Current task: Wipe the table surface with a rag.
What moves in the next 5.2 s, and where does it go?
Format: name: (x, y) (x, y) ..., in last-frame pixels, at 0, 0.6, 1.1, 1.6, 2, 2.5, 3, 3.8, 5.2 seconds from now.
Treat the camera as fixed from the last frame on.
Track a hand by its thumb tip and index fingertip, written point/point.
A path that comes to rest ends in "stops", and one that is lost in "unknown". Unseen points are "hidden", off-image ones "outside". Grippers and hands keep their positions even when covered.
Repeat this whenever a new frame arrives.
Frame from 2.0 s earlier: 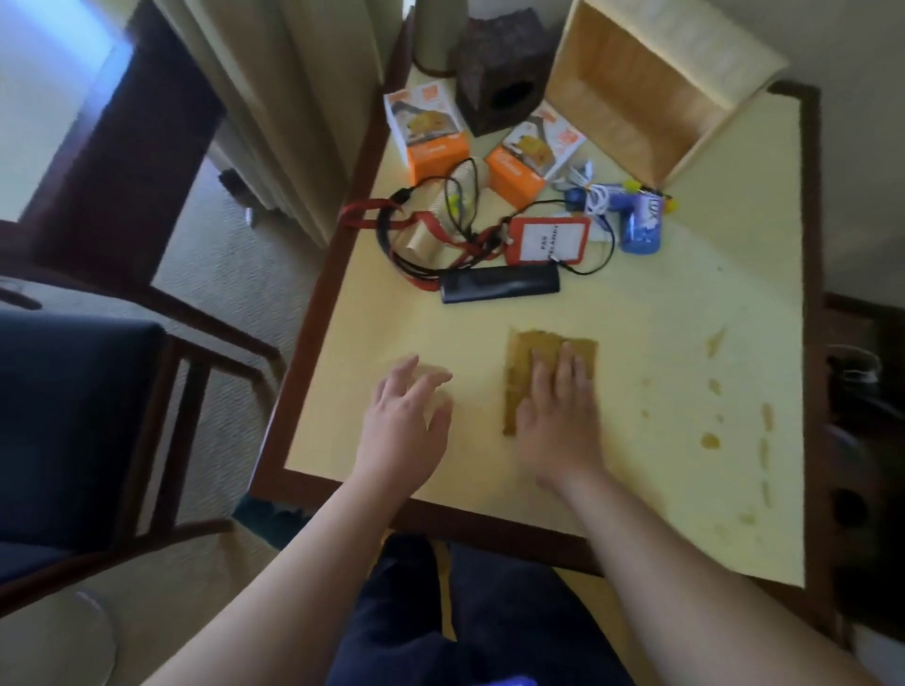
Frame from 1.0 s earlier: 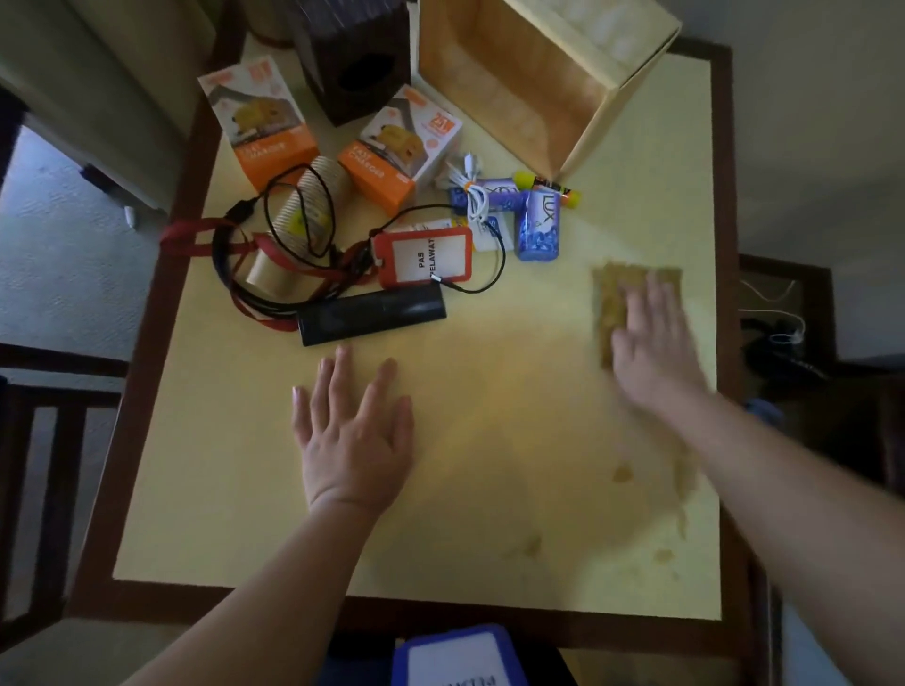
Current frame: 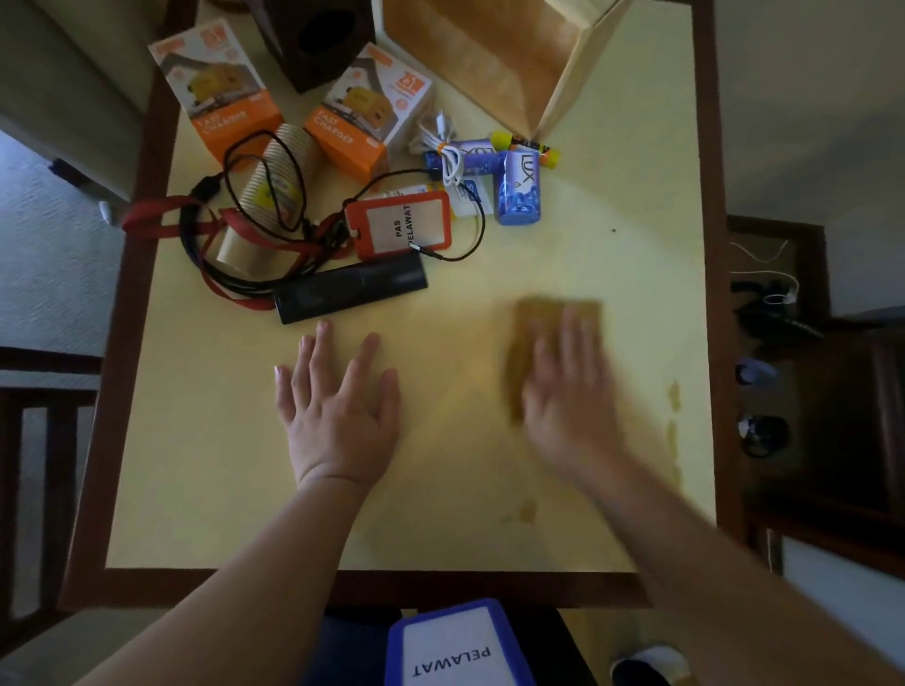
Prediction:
mustard yellow rag: (556, 351) (491, 467) (461, 471) (515, 453) (692, 432) (602, 398) (645, 114) (506, 338) (94, 397)
left hand: (388, 376)/(370, 338) (382, 386)/(372, 353) (338, 447)/(337, 416) (340, 448)/(337, 416) (341, 449)/(338, 417) (445, 374)/(435, 341) (446, 375)/(433, 340) (398, 415)/(397, 389) outside
right hand: (535, 379)/(543, 329) (477, 496)/(469, 436) (445, 493)/(453, 432) (499, 473)/(515, 416) (673, 442)/(704, 402) (597, 418)/(596, 363) (633, 121)/(641, 88) (508, 369)/(491, 319) (111, 416)/(58, 372)

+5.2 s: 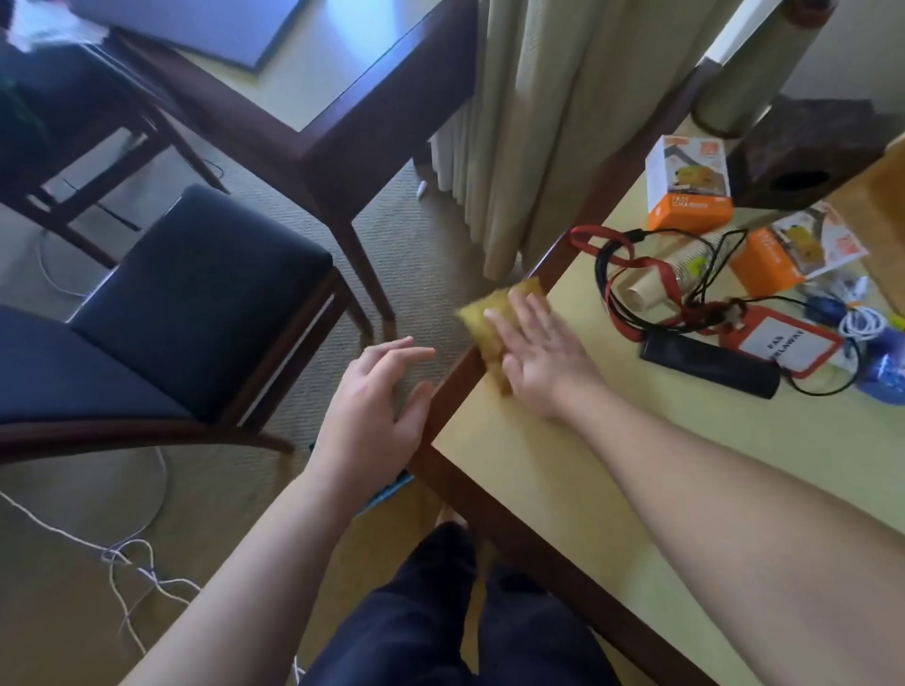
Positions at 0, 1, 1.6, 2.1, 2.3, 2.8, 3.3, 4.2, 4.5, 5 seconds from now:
mustard yellow rag: (503, 328) (597, 508) (747, 618) (794, 504) outside (853, 600) (719, 588) (843, 601) (793, 504) (564, 403)
left hand: (429, 390)/(430, 354) (594, 409)/(594, 381) (659, 427)/(635, 383) (663, 429)/(638, 384) (663, 429)/(638, 383) (665, 431)/(642, 384) (660, 431)/(638, 385) (655, 433)/(633, 389) (578, 429)/(577, 387) (522, 436)/(524, 394)
right hand: (506, 347)/(494, 300) (596, 557)/(577, 498) (757, 685)/(723, 610) (805, 548)/(779, 495) outside (859, 648)/(826, 595) (720, 649)/(702, 578) (807, 590)/(851, 565) (774, 529)/(772, 485) (548, 429)/(552, 374)

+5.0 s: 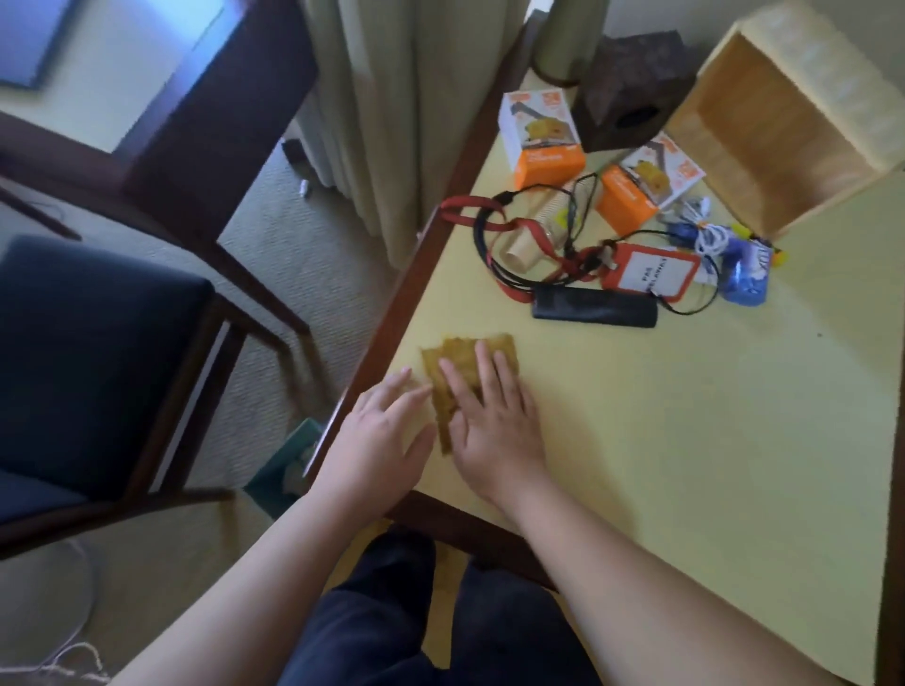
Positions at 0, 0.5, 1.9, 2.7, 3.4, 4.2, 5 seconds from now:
mustard yellow rag: (468, 382) (346, 404) (653, 481) (633, 427) (653, 519) (666, 448) (844, 249)
left hand: (432, 426)/(428, 383) (333, 387)/(322, 341) (580, 393)/(547, 351) (599, 396)/(553, 347) (595, 395)/(551, 348) (595, 400)/(562, 345) (690, 413)/(675, 358)
right hand: (459, 411)/(450, 356) (332, 481)/(303, 438) (698, 532)/(664, 484) (683, 470)/(662, 418) (705, 561)/(690, 504) (688, 467)/(696, 418) (848, 251)/(855, 225)

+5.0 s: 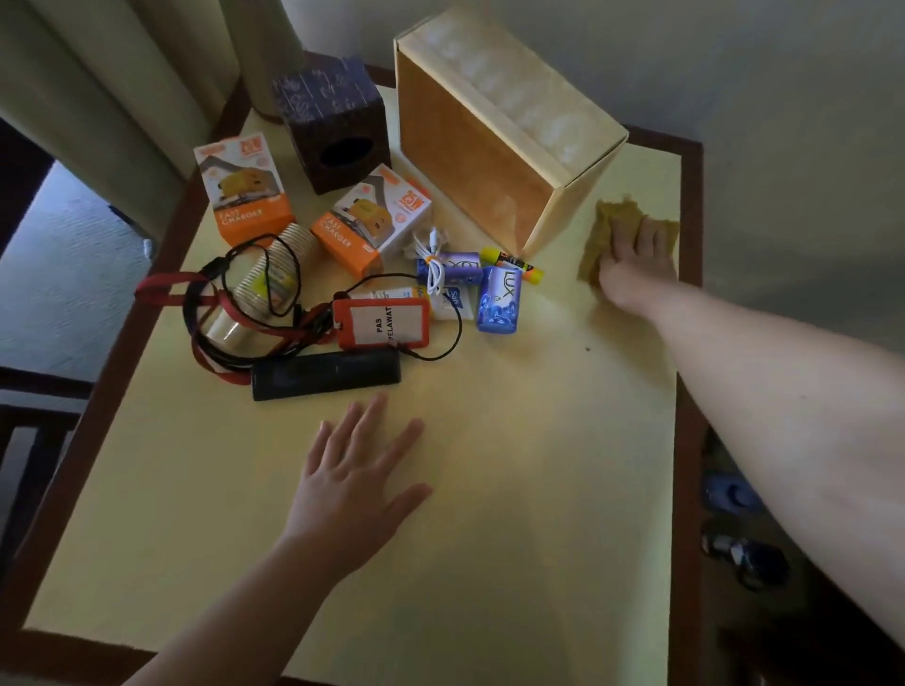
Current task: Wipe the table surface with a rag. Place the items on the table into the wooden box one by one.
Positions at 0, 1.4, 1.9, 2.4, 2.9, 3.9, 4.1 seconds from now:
mustard yellow rag: (628, 243) (314, 544) (340, 525) stops
black remote control: (327, 373) (327, 373) (313, 378) (495, 373) (495, 421) (439, 450) (439, 450)
orange and white charger box: (372, 218) (372, 218) (372, 218) (372, 218) (372, 218) (372, 196) (371, 198)
bundle of red lanyard badge, black cable and paper cups: (276, 308) (276, 308) (282, 309) (320, 319) (343, 337) (335, 345) (335, 345)
left hand: (426, 481)/(415, 416) (211, 441)/(220, 435) (242, 330)/(221, 282) (297, 345)/(284, 329) (364, 362)/(336, 374) (224, 227)/(192, 194) (260, 204)/(194, 159)
right hand: (606, 254)/(616, 223) (291, 515)/(311, 459) (343, 385)/(327, 336) (494, 409)/(522, 390) (475, 429)/(505, 439) (322, 203)/(402, 173) (302, 210)/(391, 174)

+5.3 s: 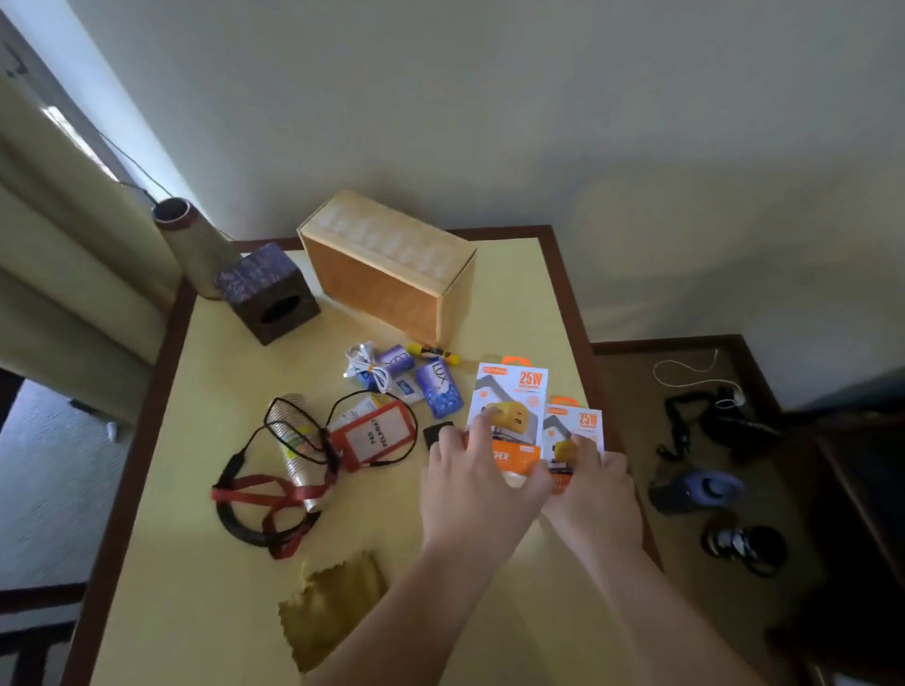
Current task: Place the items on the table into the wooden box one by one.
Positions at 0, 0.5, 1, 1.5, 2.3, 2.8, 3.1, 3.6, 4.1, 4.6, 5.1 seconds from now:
mustard yellow rag: (331, 608) (331, 608) (331, 608) (331, 608) (331, 608) (331, 608) (331, 608) (331, 608) (331, 608) (331, 608) (225, 528)
black remote control: (437, 438) (437, 438) (442, 488) stops
bundle of red lanyard badge, black cable and paper cups: (304, 464) (304, 464) (307, 459) (312, 453) (316, 455) (337, 448) (332, 453) (336, 452) (354, 405) (349, 393) (349, 393)
white tube with yellow stripe: (371, 405) (371, 405) (371, 405) (355, 414) (370, 368) (521, 417) (520, 416) (550, 433) stops
left hand: (541, 463)/(493, 408) (545, 457)/(505, 412) (324, 491)/(280, 467) (307, 461)/(281, 469) (315, 464)/(298, 492) (341, 447)/(317, 460) (283, 486)/(239, 473) (264, 485)/(246, 477) (317, 437)/(320, 427) (263, 507)/(251, 478) (162, 610)/(143, 575)
right hand: (531, 480)/(573, 441) (540, 483)/(576, 437) (428, 469)/(419, 435) (345, 407)/(346, 410) (354, 361)/(369, 335) (508, 428)/(505, 395) (503, 437)/(503, 394) (384, 478)/(372, 425) (384, 432)/(397, 397) (361, 639)/(334, 576) (193, 548)/(197, 489)

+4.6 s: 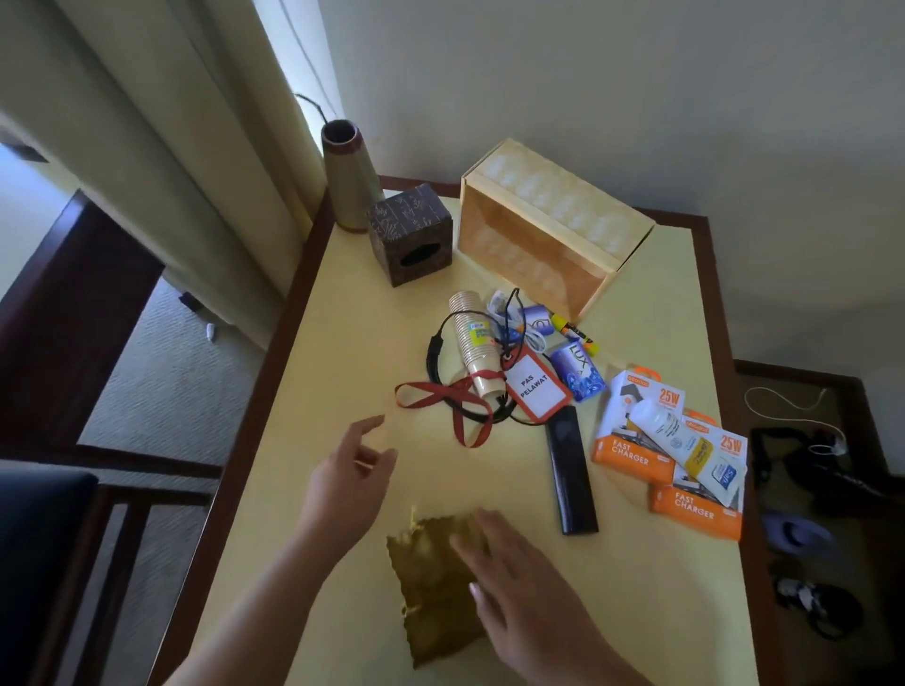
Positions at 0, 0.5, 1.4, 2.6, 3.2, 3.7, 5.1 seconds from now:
mustard yellow rag: (444, 586) (355, 453) (331, 286) (373, 357) (330, 326) (364, 406) (693, 292)
left hand: (393, 447)/(384, 416) (288, 514)/(271, 478) (289, 519)/(268, 481) (285, 517)/(268, 482) (240, 515)/(208, 482) (227, 493)/(207, 458) (474, 487)/(414, 439)
right hand: (469, 596)/(455, 531) (319, 466)/(326, 412) (299, 292)/(317, 258) (337, 366)/(369, 330) (297, 332)/(315, 298) (331, 418)/(348, 374) (705, 288)/(703, 274)

